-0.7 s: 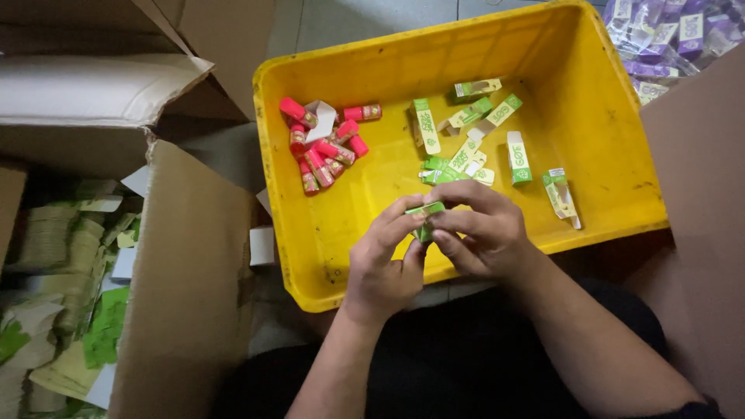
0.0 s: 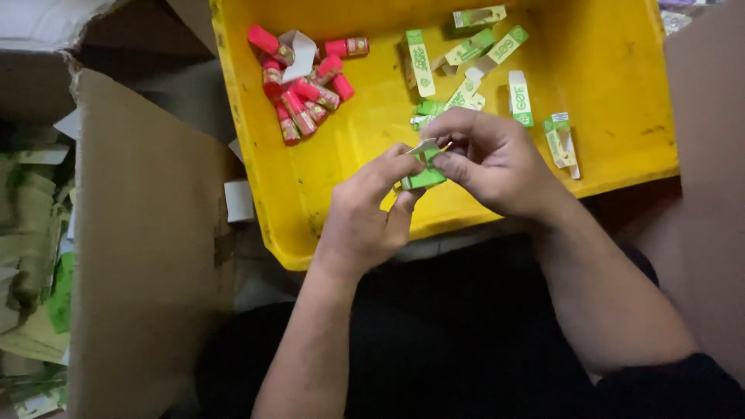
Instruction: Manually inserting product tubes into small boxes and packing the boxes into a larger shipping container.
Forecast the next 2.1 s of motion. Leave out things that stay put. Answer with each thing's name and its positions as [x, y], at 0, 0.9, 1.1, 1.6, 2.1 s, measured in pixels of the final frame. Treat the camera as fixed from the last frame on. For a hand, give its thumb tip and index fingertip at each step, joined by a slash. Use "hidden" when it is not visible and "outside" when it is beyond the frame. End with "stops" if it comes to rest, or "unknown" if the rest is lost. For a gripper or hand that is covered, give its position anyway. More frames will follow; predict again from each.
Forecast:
small green and yellow carton: [424, 168] [401, 153] [392, 157] [423, 148] [400, 147]
left hand: [420, 184]/[423, 167] [387, 159]/[403, 131] [365, 151]/[378, 120] [410, 191]/[411, 128] [411, 178]/[390, 133]
right hand: [432, 157]/[421, 128] [431, 164]/[427, 144] [425, 198]/[425, 168] [429, 205]/[427, 143] [427, 181]/[427, 111]

